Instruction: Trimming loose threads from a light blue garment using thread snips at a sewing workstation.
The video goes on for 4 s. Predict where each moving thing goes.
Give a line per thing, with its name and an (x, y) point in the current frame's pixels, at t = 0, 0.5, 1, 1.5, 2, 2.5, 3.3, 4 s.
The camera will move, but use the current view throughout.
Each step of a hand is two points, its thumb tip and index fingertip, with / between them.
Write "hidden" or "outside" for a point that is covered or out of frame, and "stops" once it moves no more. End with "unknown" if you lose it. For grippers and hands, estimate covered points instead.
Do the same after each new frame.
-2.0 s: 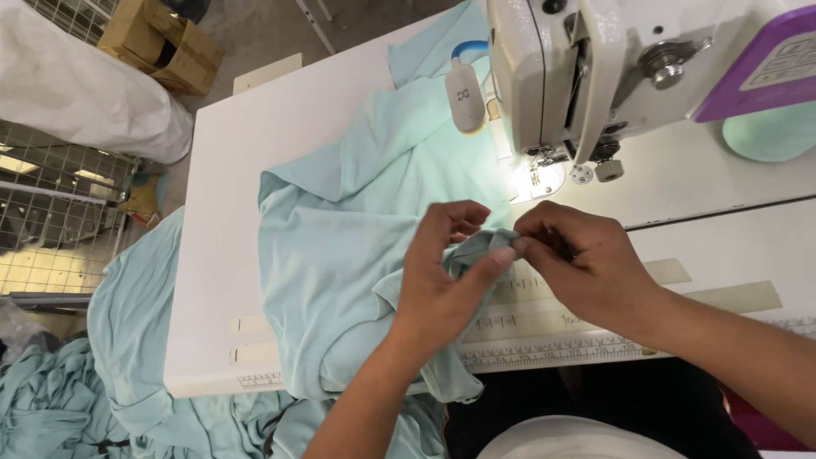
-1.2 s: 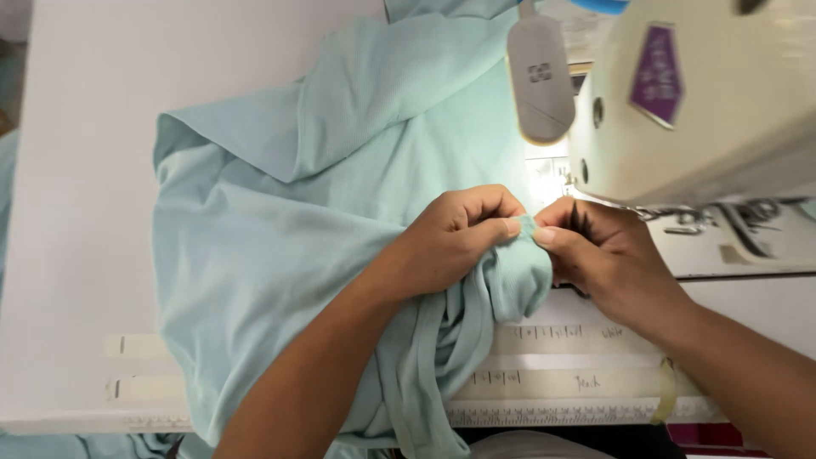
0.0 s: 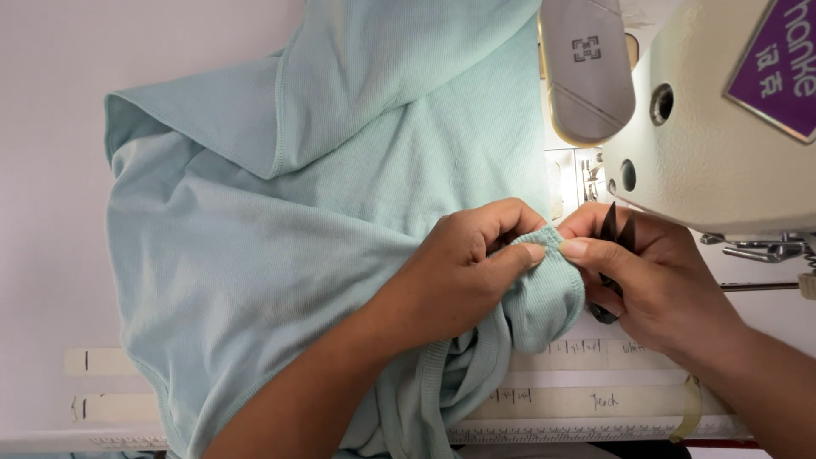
light blue ribbed garment: (352, 223) (354, 225) (351, 226) (349, 228) (350, 230) (351, 227) (359, 236) (362, 239)
black thread snips: (615, 247) (619, 246) (653, 308) (599, 300) (596, 299) (594, 300) (616, 279) (623, 266)
left hand: (539, 246)/(544, 261) (542, 244)/(534, 261) (524, 235)/(516, 251) (531, 246)/(529, 269) (535, 248)/(526, 270) (540, 254)/(532, 274) (564, 288)/(564, 293) (557, 265)/(567, 285)
right hand: (567, 243)/(561, 254) (571, 242)/(566, 254) (633, 282)/(591, 298) (578, 264)/(558, 316) (569, 261)/(556, 311) (565, 254)/(564, 305) (569, 266)/(569, 283) (581, 272)/(580, 290)

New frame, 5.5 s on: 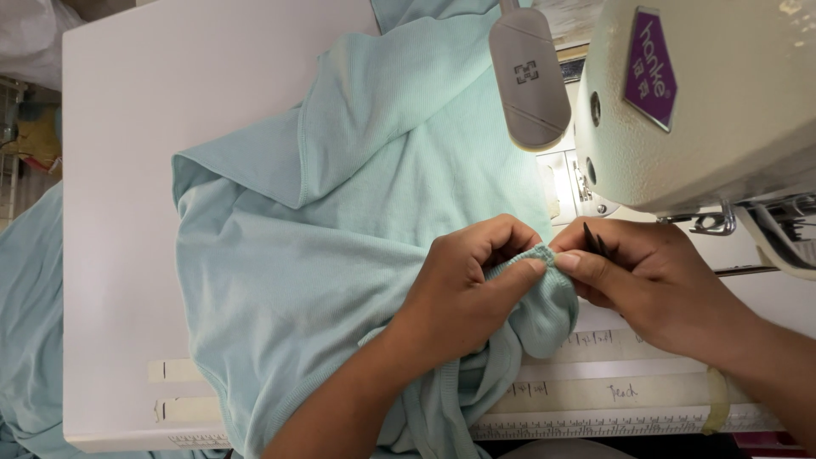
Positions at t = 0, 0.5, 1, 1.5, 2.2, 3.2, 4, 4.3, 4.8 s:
black thread snips: (595, 246) (592, 242) (598, 224) (615, 233) (611, 237) (619, 248) (578, 252) stops
left hand: (538, 261)/(536, 272) (525, 239)/(536, 255) (529, 222)/(542, 236) (543, 257)/(546, 241) (534, 241)/(540, 215) (544, 247)/(524, 208) (536, 243)/(522, 206) (537, 246)/(525, 208) (535, 250)/(528, 209)
right hand: (560, 259)/(560, 282) (553, 257)/(559, 272) (560, 234)/(556, 248) (571, 232)/(564, 248) (562, 250)/(562, 250) (571, 235)/(561, 233) (563, 261)/(554, 231) (563, 263)/(552, 236) (567, 262)/(548, 237)

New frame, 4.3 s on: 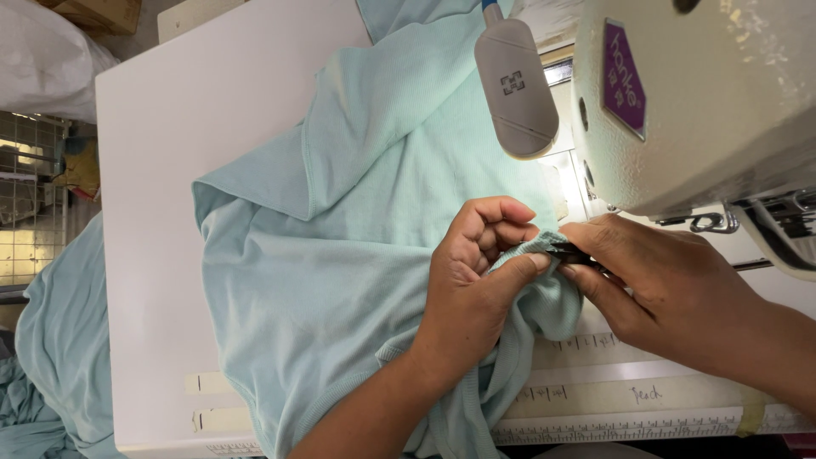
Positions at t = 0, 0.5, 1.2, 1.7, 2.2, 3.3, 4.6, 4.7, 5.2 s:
black thread snips: (589, 259) (590, 259) (603, 264) (601, 267) (605, 229) (608, 241) hidden hidden (617, 267)
left hand: (543, 257)/(529, 219) (541, 261)/(532, 219) (540, 260)/(528, 217) (545, 261)/(533, 220) (558, 262)/(552, 228) (542, 265)/(552, 237) (546, 261)/(547, 261) (541, 264)/(548, 269) (543, 274)/(546, 288)
right hand: (575, 270)/(562, 244) (577, 271)/(556, 245) (575, 275)/(560, 247) (578, 276)/(558, 255) (572, 246)/(582, 262) (583, 253)/(583, 271) (569, 260)/(568, 265) (567, 259)/(568, 268) (574, 263)/(570, 273)

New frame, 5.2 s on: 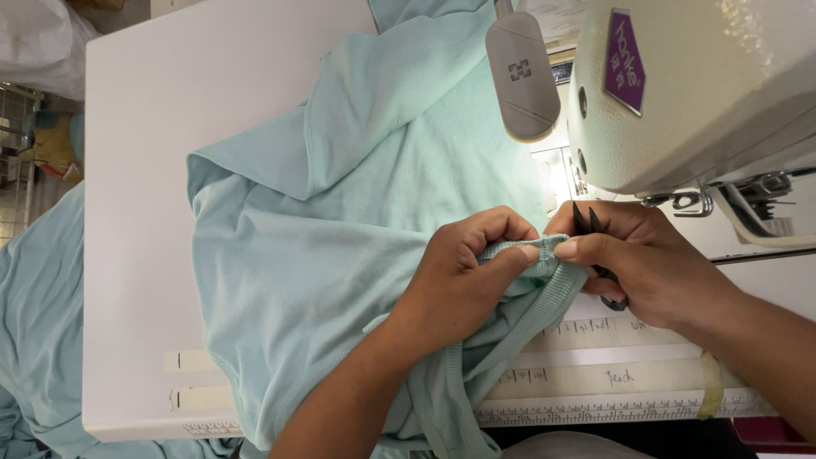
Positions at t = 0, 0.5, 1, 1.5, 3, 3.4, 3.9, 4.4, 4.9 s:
black thread snips: (598, 250) (588, 238) (587, 292) (583, 293) (598, 303) (606, 252) (601, 266) (596, 280) (592, 294)
left hand: (533, 247)/(534, 261) (525, 233)/(524, 243) (523, 234)/(529, 240) (528, 239)/(533, 245) (545, 250)/(549, 253) (535, 246)/(541, 243) (535, 246)/(537, 254) (518, 230)/(523, 230) (535, 243)/(542, 251)
right hand: (560, 246)/(555, 255) (546, 243)/(570, 259) (566, 252)/(544, 299) (562, 253)/(547, 297) (568, 258)/(570, 307) (560, 255)/(555, 256) (565, 252)/(571, 268) (561, 245)/(568, 261) (569, 254)/(550, 300)

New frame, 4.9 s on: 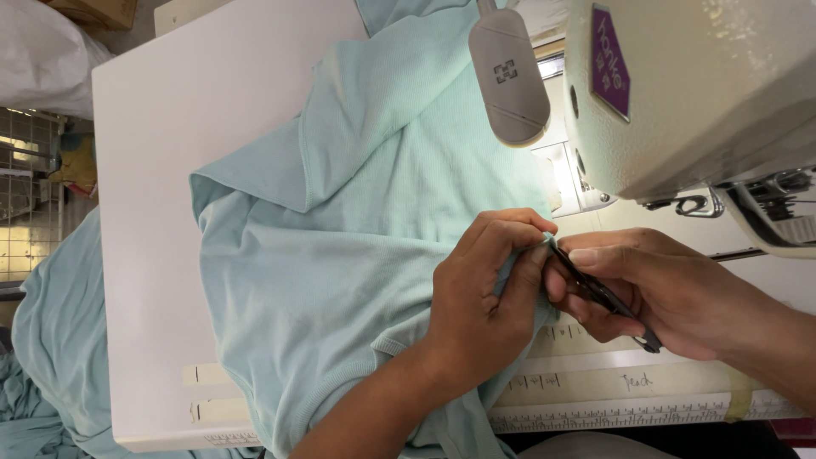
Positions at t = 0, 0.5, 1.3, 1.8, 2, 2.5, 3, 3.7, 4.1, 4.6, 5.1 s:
light blue ribbed garment: (369, 242) (368, 242) (369, 242) (367, 242) (370, 240) (371, 238) (373, 238) (372, 238) (375, 237) (372, 256) (388, 334)
black thread snips: (602, 293) (601, 300) (606, 301) (606, 294) (618, 239) (617, 240) (611, 240) (611, 231) (613, 228) (575, 351) hidden
left hand: (535, 246)/(543, 255) (544, 252)/(552, 258) (547, 255)/(558, 260) (544, 251)/(549, 250) (541, 239)/(545, 239) (551, 248)/(547, 256) (548, 243)/(544, 255) (548, 247)/(540, 248) (529, 232)/(541, 254) (497, 223)/(508, 214) (605, 384)/(593, 344)
right hand: (576, 252)/(559, 301) (573, 255)/(570, 307) (580, 252)/(579, 304) (577, 250)/(574, 297) (567, 249)/(553, 214) (572, 248)/(581, 264) (560, 255)/(568, 257) (574, 246)/(565, 262) (575, 245)/(566, 252) (536, 357)/(521, 321) (614, 323)/(590, 343)

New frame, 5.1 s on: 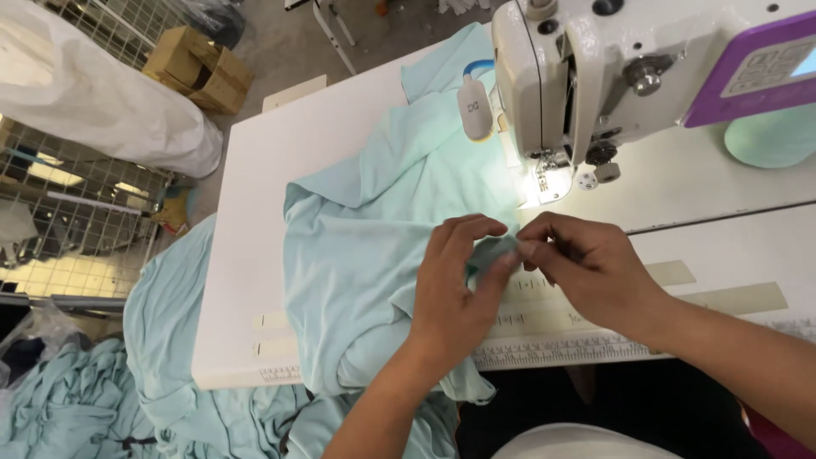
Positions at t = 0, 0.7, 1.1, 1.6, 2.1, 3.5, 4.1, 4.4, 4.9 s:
light blue ribbed garment: (393, 232) (395, 226) (386, 208) (389, 206) (389, 208) (393, 205) (249, 334) (255, 336) (372, 235)
black thread snips: hidden hidden (546, 188) (545, 192) (545, 196) (558, 202) (550, 229) (566, 219) outside
left hand: (507, 248)/(502, 228) (512, 205)/(517, 211) (506, 201)/(508, 198) (504, 195)/(507, 194) (501, 200)/(510, 199) (512, 206)/(516, 198) (248, 366)/(254, 349) (343, 358)/(343, 360) (518, 235)/(531, 245)
right hand: (532, 245)/(517, 256) (531, 203)/(531, 220) (531, 204)/(530, 221) (528, 212)/(525, 221) (531, 215)/(529, 221) (541, 219)/(537, 224) (556, 247)/(546, 230) (570, 240)/(556, 214) (522, 271)/(516, 229)

